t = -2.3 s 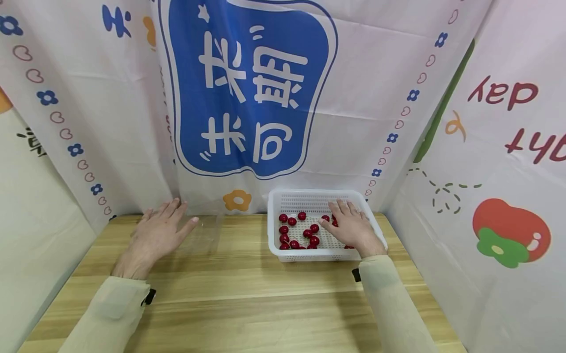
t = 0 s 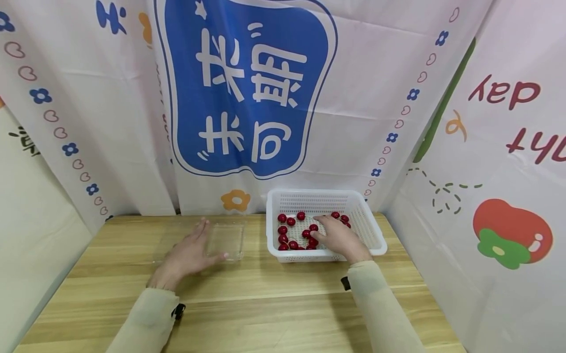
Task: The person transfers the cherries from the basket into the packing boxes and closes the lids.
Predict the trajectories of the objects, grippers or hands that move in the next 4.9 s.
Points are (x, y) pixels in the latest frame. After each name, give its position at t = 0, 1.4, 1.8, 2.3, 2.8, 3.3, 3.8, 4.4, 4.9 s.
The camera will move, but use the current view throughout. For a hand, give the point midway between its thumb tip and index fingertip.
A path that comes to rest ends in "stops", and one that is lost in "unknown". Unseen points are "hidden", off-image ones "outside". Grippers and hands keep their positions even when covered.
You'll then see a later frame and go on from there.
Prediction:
clear plastic packing box: (201, 242) (204, 247) (205, 247) (205, 247) (208, 248) stops
red cherry: (313, 241) (313, 243) (312, 240) (312, 230) (304, 226) (287, 224) (269, 229) (253, 240) (241, 255)
right hand: (305, 225) (302, 244) (302, 244) (301, 235) (293, 228) (277, 225) (259, 230) (243, 241) (234, 258)

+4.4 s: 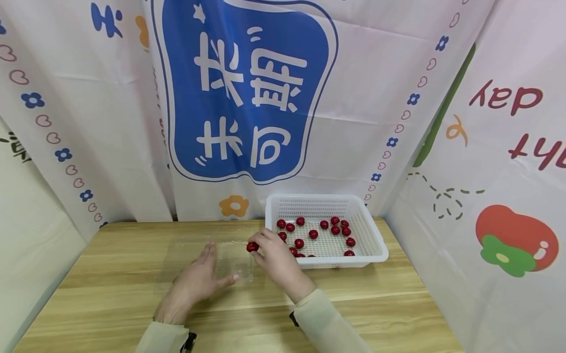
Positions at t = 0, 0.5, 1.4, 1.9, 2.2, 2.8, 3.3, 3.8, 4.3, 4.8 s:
red cherry: (252, 247) (240, 263) (246, 271) stops
red cherry: (299, 243) (299, 243) (299, 243) (299, 243) (299, 243) (299, 243) (298, 241) (299, 237) (295, 232) (289, 229)
right hand: (242, 248) (232, 265) (259, 233) (278, 229) (282, 233) (287, 240) (288, 245) (288, 241) (283, 235) (277, 233)

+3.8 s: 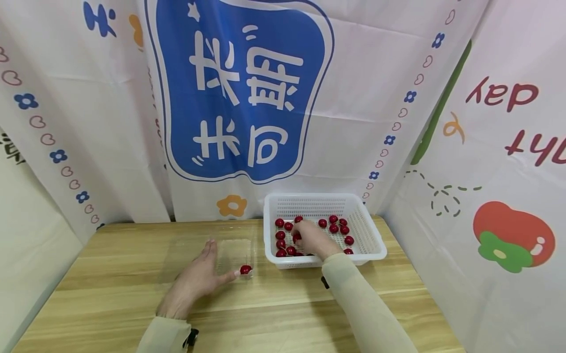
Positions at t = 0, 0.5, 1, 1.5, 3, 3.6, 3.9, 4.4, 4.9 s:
red cherry: (297, 236) (292, 231) (287, 228) (283, 226) (243, 249) (246, 261) stops
right hand: (286, 240) (282, 235) (276, 232) (270, 229) (236, 248) (239, 241) (252, 233) (270, 231) (279, 239)

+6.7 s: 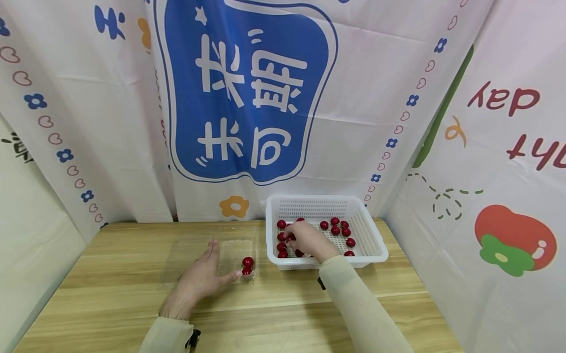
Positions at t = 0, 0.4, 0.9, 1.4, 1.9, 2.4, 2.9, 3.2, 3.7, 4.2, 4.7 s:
red cherry: (291, 236) (288, 232) (282, 232) (266, 234) (253, 239) (245, 245) (245, 250) (248, 246) stops
right hand: (278, 242) (277, 237) (269, 234) (253, 235) (240, 240) (237, 247) (236, 248) (242, 237) (266, 228) (281, 236) (286, 246)

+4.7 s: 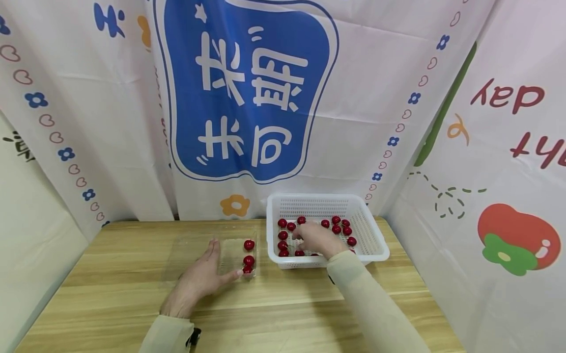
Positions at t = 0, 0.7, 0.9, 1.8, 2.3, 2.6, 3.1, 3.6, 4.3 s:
red cherry: (299, 253) (298, 247) (298, 245) (295, 230) (289, 225) (283, 223) (268, 226) (254, 230) (246, 239)
right hand: (287, 245) (290, 252) (291, 251) (282, 235) (275, 229) (269, 225) (255, 227) (241, 230) (237, 241)

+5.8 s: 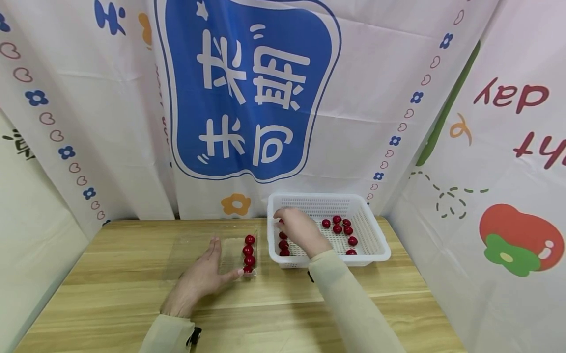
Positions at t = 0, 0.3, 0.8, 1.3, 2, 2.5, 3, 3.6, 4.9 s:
red cherry: (283, 234) (283, 234) (283, 234) (284, 235) (290, 239) (291, 235) (289, 228) (279, 222) (248, 234)
right hand: (266, 222) (272, 227) (275, 234) (277, 240) (284, 245) (284, 241) (280, 232) (269, 223) (238, 235)

